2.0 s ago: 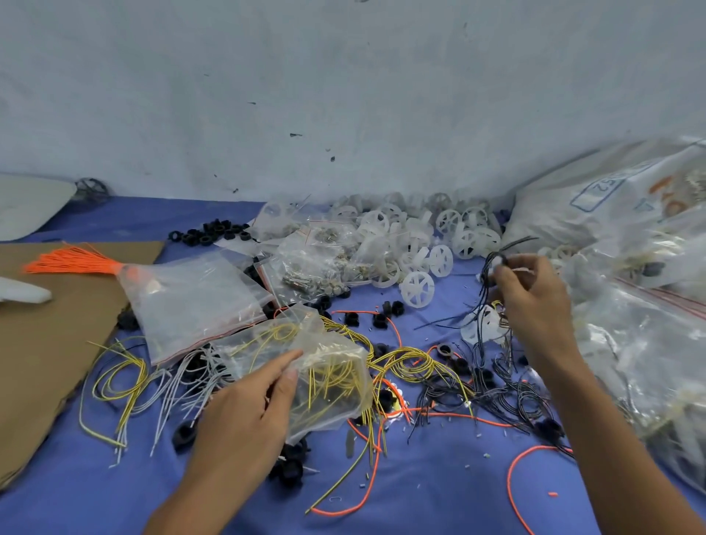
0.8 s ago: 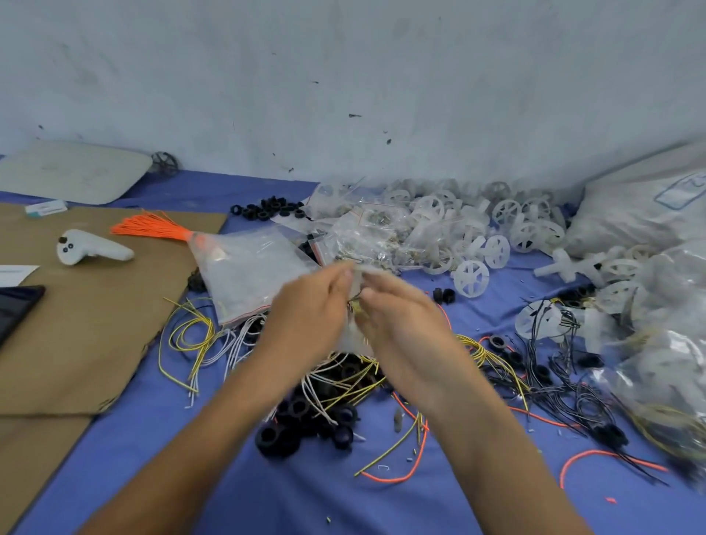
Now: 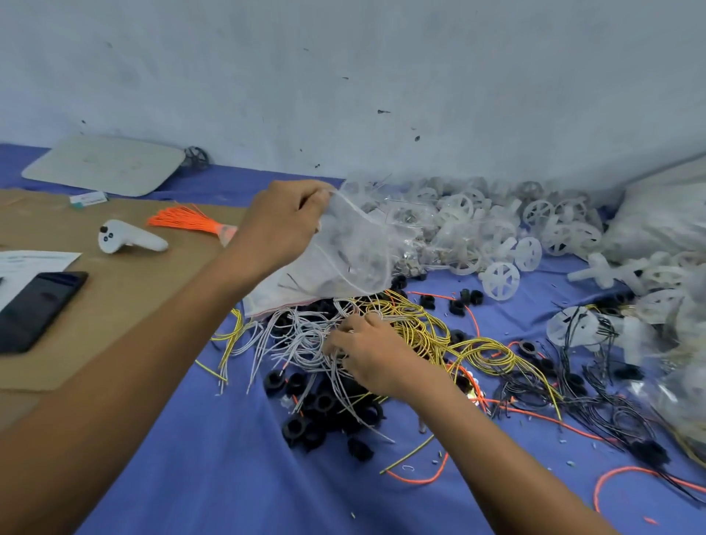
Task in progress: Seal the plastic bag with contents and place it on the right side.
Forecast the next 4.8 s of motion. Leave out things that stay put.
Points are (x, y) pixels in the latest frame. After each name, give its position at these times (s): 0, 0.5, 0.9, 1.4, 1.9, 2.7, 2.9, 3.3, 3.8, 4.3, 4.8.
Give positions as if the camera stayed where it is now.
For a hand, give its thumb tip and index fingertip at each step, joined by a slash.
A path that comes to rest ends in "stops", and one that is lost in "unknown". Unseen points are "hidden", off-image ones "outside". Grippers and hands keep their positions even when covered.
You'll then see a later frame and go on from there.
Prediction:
clear zip bag: (342, 254) (352, 267) (376, 329) (350, 323) (358, 340) (390, 352) (391, 357) (370, 338) (366, 350) (362, 343) (360, 350)
coiled white cable: (336, 347) (461, 328) (476, 383) (403, 352) (338, 324) hidden hidden hidden hidden hidden hidden
small black ring: (466, 296) (466, 296) (466, 296) (466, 296) (466, 296) (459, 310) (466, 309) hidden hidden hidden hidden
flat white spoked wheel: (574, 328) (574, 328) (574, 328) (574, 328) (574, 328) (574, 328) (574, 328) (574, 328) (574, 320) (574, 311) (518, 391)
left hand: (325, 186)/(336, 190) (331, 213)/(345, 209) (389, 326)/(390, 303) (387, 355)/(394, 320) (371, 341)/(378, 313) (396, 347)/(395, 322) (400, 353)/(397, 329) (400, 356)/(404, 328) (400, 362)/(410, 333) (396, 375)/(413, 339) (394, 365)/(394, 336)
right hand: (348, 352)/(325, 346) (442, 305)/(424, 297) (518, 385)/(490, 357) unknown

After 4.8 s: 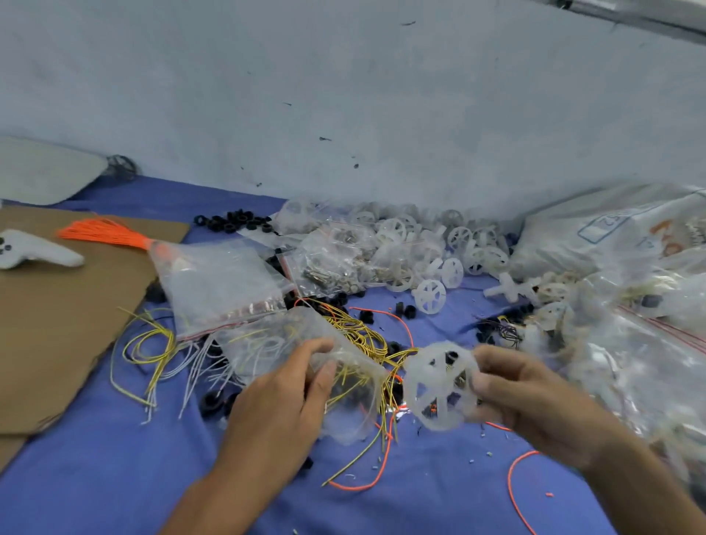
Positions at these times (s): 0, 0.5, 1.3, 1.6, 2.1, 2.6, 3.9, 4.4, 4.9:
clear zip bag: (303, 359) (290, 356) (315, 371) (311, 376) (316, 376) (316, 378) (290, 349) (302, 355) (303, 353)
flat white spoked wheel: (441, 385) (385, 378) (306, 368) (301, 376) (305, 376) (305, 377) (264, 341) (285, 347) (284, 339)
white wheel with axle: (429, 296) (429, 296) (427, 291) (416, 296) (412, 293) (441, 283) (294, 333) (309, 351) (305, 347)
left hand: (335, 370)/(335, 344) (345, 379)/(333, 370) (333, 424)/(336, 428) (327, 470)/(347, 448) (322, 433)/(358, 412) (345, 438)/(362, 402) (313, 429)/(342, 349) (325, 433)/(356, 351) (329, 413)/(361, 388)
right hand: (472, 390)/(450, 380) (350, 430)/(345, 376) (424, 306)/(421, 301) (427, 308)/(426, 316) (411, 306)/(413, 316) (451, 298)/(440, 302) (343, 430)/(304, 408) (363, 413)/(374, 413) (348, 282)/(347, 288)

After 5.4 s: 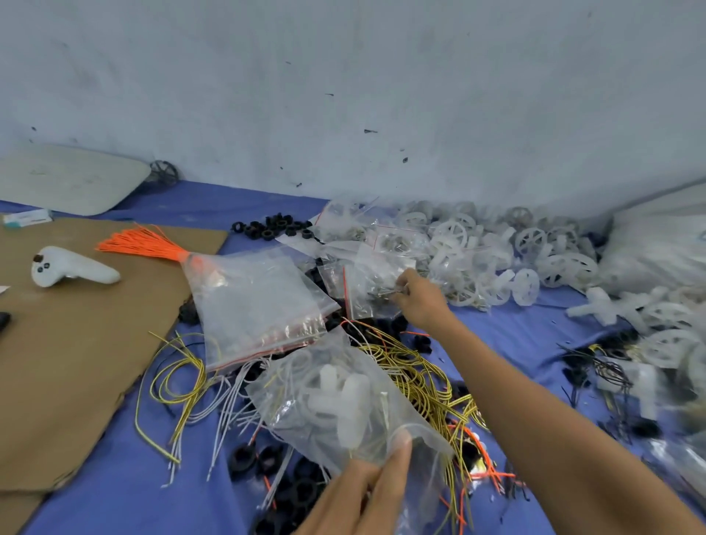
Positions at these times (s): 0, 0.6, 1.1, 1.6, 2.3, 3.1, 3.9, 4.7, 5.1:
clear zip bag: (347, 414) (346, 424) (346, 443) (326, 446) (318, 450) (339, 395) (431, 507) (422, 500) (422, 501)
coiled black cable: hidden hidden hidden hidden hidden (317, 527) outside outside outside
flat white spoked wheel: (322, 397) (328, 416) (327, 432) (312, 434) hidden hidden hidden hidden hidden
white wheel with axle: (351, 409) (358, 422) (360, 445) (345, 442) (336, 449) (348, 435) outside outside (442, 530)
small bag of metal parts: (375, 281) (621, 469) outside (386, 480) hidden hidden outside (505, 486) (498, 485)
left hand: (397, 490)/(425, 456) outside/(418, 435) outside/(437, 462) outside/(415, 460) outside (243, 360)/(257, 296) (327, 383)/(332, 397) (326, 376)/(333, 347) (320, 387)/(322, 347)
right hand: (395, 292)/(399, 285) (620, 455)/(591, 427) outside/(411, 481) (385, 495)/(352, 485) (389, 471)/(355, 451) (449, 310)/(468, 291) (530, 432)/(536, 421) (341, 378)/(352, 371) (341, 377)/(350, 375)

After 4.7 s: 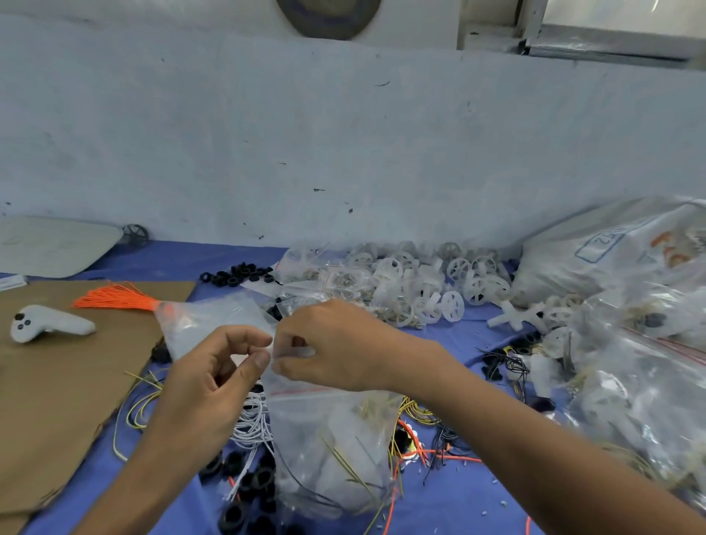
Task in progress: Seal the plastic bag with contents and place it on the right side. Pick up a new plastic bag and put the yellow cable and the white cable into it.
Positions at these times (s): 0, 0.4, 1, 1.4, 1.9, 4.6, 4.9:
clear zip bag: (333, 436) (334, 438) (331, 440) (330, 439) (328, 432) (529, 318) (529, 318)
white wheel with axle: (345, 458) (347, 454) (346, 456) (347, 454) (348, 442) hidden hidden
left hand: (264, 358)/(269, 340) (262, 369)/(263, 342) (282, 370)/(287, 351) (289, 371)/(290, 373) (284, 370)/(286, 373) unknown
right hand: (276, 361)/(285, 359) (275, 359)/(283, 360) (292, 362)/(298, 365) (300, 363)/(307, 361) (330, 358)/(342, 356) unknown

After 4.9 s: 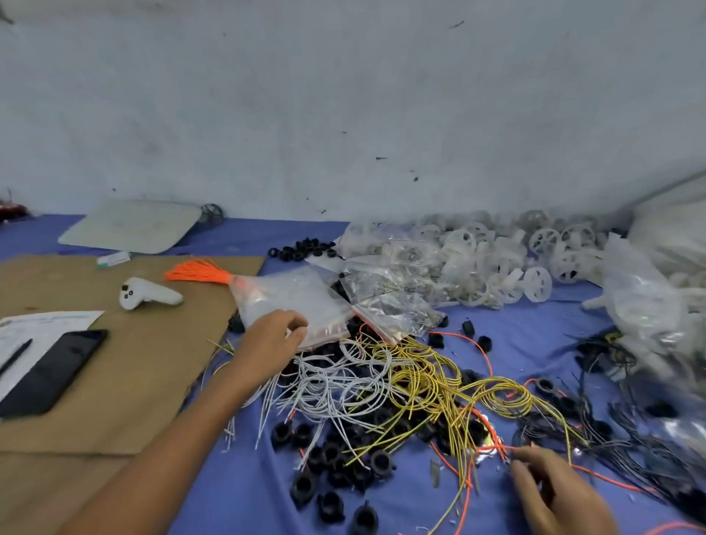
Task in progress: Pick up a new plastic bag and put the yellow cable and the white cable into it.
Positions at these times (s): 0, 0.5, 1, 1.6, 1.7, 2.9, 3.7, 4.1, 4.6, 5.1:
clear zip bag with red strip: (292, 303) (295, 306) (299, 311) (365, 391) (365, 393) (384, 374) (376, 386) (387, 389) (388, 396) (387, 398)
coiled yellow cable: (502, 397) (502, 397) (502, 397) (502, 397) (502, 397) (533, 375) (417, 456) (382, 373) (390, 390) (391, 392)
left hand: (304, 330)/(307, 327) (292, 314)/(295, 313) (283, 305)/(280, 299) (338, 433)/(360, 441) (343, 433)/(361, 438) (348, 427)/(380, 399) (378, 486)/(427, 411) (369, 495)/(418, 412) (362, 445)/(384, 375) (360, 457)/(388, 380)
right hand: (510, 478)/(506, 465) (510, 475)/(511, 466) (509, 469)/(513, 470) (514, 473)/(515, 475) (514, 472)/(517, 477) (558, 364)/(556, 367) (413, 427)/(405, 411) (387, 408)/(376, 393) (517, 396)/(499, 389) (546, 439)/(539, 417)

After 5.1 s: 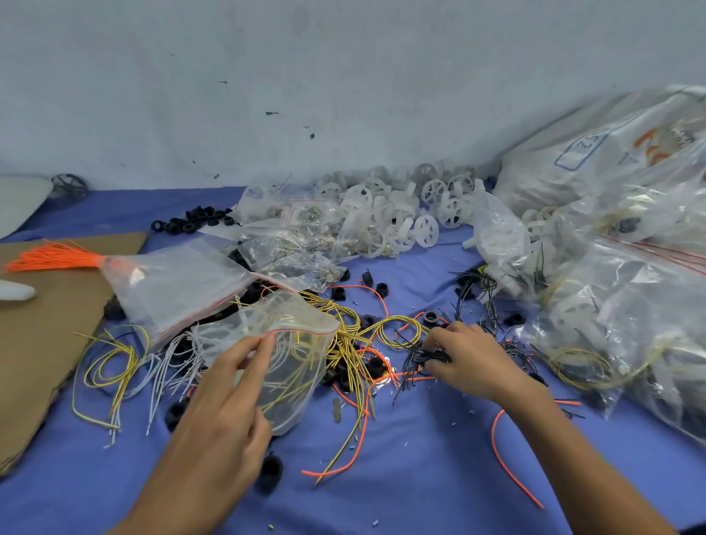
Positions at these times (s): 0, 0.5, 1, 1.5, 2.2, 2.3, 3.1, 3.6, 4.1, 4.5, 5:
clear zip bag with red strip: (274, 353) (276, 355) (273, 354) (272, 355) (268, 343) (265, 342) (252, 342) (188, 190) (202, 253) (208, 281) (228, 335)
coiled yellow cable: (281, 347) (282, 353) (279, 351) (280, 351) (261, 341) (258, 343) (235, 339) (194, 260) (204, 282) (210, 293) (203, 328)
coiled black cable: (428, 359) (438, 327) (480, 284) (457, 271) (346, 411) (325, 376) (257, 283) (216, 227) (206, 276) (216, 292) hidden
knotted black cable: hidden hidden (470, 324) (477, 418) (465, 420) stops
coiled white cable: hidden hidden hidden hidden hidden hidden hidden (223, 352) (244, 340) (312, 243) (287, 373)
left hand: (253, 414)/(273, 336) (253, 422)/(275, 339) (253, 421)/(274, 338) (256, 429)/(279, 341) (278, 441)/(301, 344) (277, 448)/(304, 349) (267, 434)/(289, 337) (165, 182)/(134, 101) (183, 285)/(168, 210) (203, 323)/(199, 243) (267, 409)/(278, 321)
right hand: (429, 361)/(425, 345) (433, 332)/(446, 329) (466, 277)/(466, 247) (455, 265)/(456, 270) (344, 409)/(354, 420) (318, 388)/(316, 398) unknown

